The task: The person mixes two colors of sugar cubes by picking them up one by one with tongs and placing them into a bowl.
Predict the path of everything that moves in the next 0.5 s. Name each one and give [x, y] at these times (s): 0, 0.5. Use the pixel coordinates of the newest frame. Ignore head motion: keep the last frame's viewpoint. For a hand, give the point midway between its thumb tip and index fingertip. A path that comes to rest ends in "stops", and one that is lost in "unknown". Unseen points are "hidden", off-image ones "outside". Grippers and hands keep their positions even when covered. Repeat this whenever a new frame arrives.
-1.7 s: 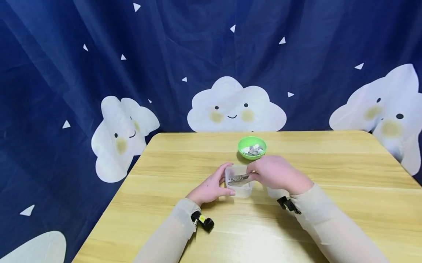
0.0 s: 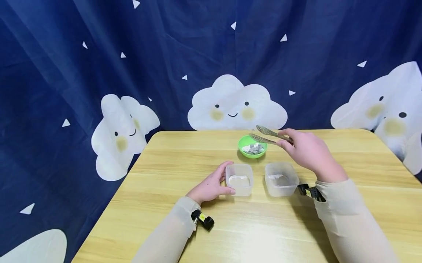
metal tongs: [272, 137] [278, 145]
right hand: [277, 138] [285, 147]

